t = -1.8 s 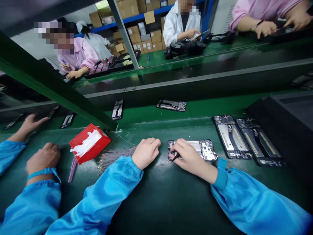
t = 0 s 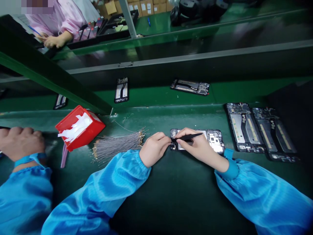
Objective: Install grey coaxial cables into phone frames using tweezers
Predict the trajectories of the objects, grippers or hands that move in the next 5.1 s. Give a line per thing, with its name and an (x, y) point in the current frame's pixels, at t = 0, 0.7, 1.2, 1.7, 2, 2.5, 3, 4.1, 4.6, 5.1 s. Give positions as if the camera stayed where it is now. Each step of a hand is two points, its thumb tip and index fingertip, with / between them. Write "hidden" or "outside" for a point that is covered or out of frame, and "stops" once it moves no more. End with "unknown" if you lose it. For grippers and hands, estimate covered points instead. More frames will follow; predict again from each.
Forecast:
black tweezers: (188, 136) (236, 135) (231, 150) (231, 154) (231, 152) (230, 153) (229, 159) (204, 146) stops
grey coaxial cable: hidden (171, 150) (191, 155) (195, 158) (196, 153) (196, 153) (195, 153) hidden hidden hidden
left hand: (171, 142)/(171, 144) (167, 148)/(173, 149) (185, 157)/(182, 158) (190, 156)/(187, 156) (193, 152)/(190, 154) (193, 152)/(190, 154) (193, 152)/(190, 154) (192, 148)/(196, 149) (191, 156)/(200, 157) (186, 153)/(195, 154)
right hand: (179, 140)/(176, 139) (221, 134)/(221, 137) (216, 149)/(214, 149) (215, 153)/(212, 152) (216, 152)/(213, 153) (214, 154)/(213, 154) (214, 159)/(213, 159) (207, 152)/(196, 135) stops

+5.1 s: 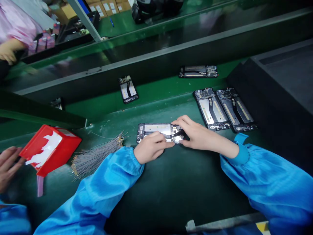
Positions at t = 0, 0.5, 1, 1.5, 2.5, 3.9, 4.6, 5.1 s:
black tweezers: (180, 134) (178, 132) (174, 130) (169, 131) (167, 133) hidden (170, 154) (169, 125)
open phone frame: (161, 134) (161, 134) (161, 134) (161, 134) (161, 134) (148, 99) (142, 78) (142, 78)
open phone frame: (128, 89) (128, 89) (128, 89) (128, 89) (128, 89) (154, 75) (165, 125) (173, 134)
left hand: (166, 146)/(175, 144) (165, 145)/(173, 145) (164, 144)/(171, 145) (165, 146)/(170, 148) (163, 140)/(162, 144) (166, 129)/(164, 113) (141, 144)/(141, 146) (152, 137)/(153, 139)
right hand: (182, 139)/(171, 126) (180, 140)/(171, 126) (175, 139)/(168, 125) (175, 139)/(167, 125) (173, 140)/(170, 130) (156, 89)/(164, 80) (164, 149)/(165, 144) (161, 128)/(160, 131)

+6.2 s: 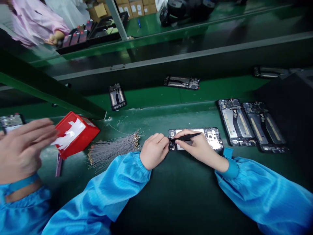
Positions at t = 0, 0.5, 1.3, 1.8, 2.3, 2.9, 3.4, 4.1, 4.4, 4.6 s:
black tweezers: (187, 136) (186, 142) (227, 137) (227, 145) (229, 147) (226, 159) (204, 142) stops
grey coaxial cable: hidden hidden (179, 152) (196, 150) (196, 150) (197, 150) hidden hidden hidden hidden
left hand: (168, 143)/(167, 146) (168, 143)/(167, 146) (175, 154)/(173, 155) (191, 152)/(190, 153) (192, 151)/(189, 153) (192, 151)/(190, 152) (193, 146)/(193, 148) (192, 153)/(200, 153) (193, 154)/(200, 152) (190, 153)/(198, 152)
right hand: (177, 140)/(174, 139) (177, 143)/(174, 142) (218, 140)/(216, 140) (212, 147)/(211, 144) (213, 148)/(211, 148) (211, 156)/(209, 157) (204, 146)/(193, 131) stops

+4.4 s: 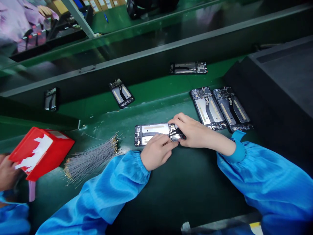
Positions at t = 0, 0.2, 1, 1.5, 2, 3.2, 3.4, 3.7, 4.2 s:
black tweezers: (178, 133) (179, 132) (176, 131) (174, 130) (173, 129) (163, 131) (163, 130) hidden hidden
open phone frame: (121, 93) (121, 93) (121, 93) (121, 93) (121, 93) (121, 93) (121, 93) (121, 93) (147, 82)
left hand: (171, 147)/(179, 144) (169, 147)/(177, 144) (163, 145)/(172, 144) (163, 145)/(171, 145) (164, 145)/(169, 147) (162, 143)/(165, 146) (162, 145)/(165, 148) (161, 148)/(164, 148) (169, 150)/(173, 137)
right hand: (180, 138)/(169, 126) (181, 137)/(169, 125) (178, 139)/(169, 126) (175, 140)/(169, 125) (173, 139)/(169, 124) (171, 139)/(165, 128) (172, 140)/(164, 128) (166, 132)/(162, 119) (149, 93)/(156, 82)

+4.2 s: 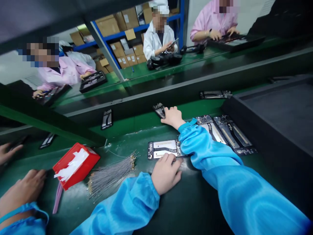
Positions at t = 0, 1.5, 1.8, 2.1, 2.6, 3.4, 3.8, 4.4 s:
black tweezers: hidden (164, 172) (162, 160) (170, 145) (173, 149) (172, 149) (172, 149) (188, 146)
open phone frame: (167, 149) (160, 112) stops
open phone frame: (162, 112) (183, 151) stops
left hand: (180, 169)/(183, 157) (139, 155)/(138, 155) (140, 154)/(139, 156) (160, 154)/(160, 155) (159, 160)/(161, 161) stops
right hand: (162, 119)/(167, 111) (161, 166)/(164, 163) (162, 160)/(162, 160) (166, 147)/(164, 150) (166, 154)/(163, 154) (166, 154)/(163, 154) (165, 154)/(163, 154) (181, 148)/(178, 148)

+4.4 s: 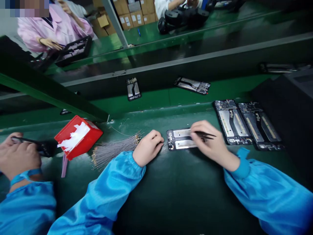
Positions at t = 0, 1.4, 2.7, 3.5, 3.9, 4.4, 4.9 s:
black tweezers: (204, 135) (217, 147) (195, 142) (193, 139) stops
left hand: (164, 144)/(166, 145) (185, 150)/(183, 152) (184, 148)/(189, 148) (185, 153)/(192, 153) (185, 152)/(192, 151) (185, 154)/(192, 153) (182, 154)/(189, 152)
right hand: (194, 135)/(191, 135) (204, 148)/(201, 147) (198, 147)/(186, 133) (194, 147)/(184, 132) stops

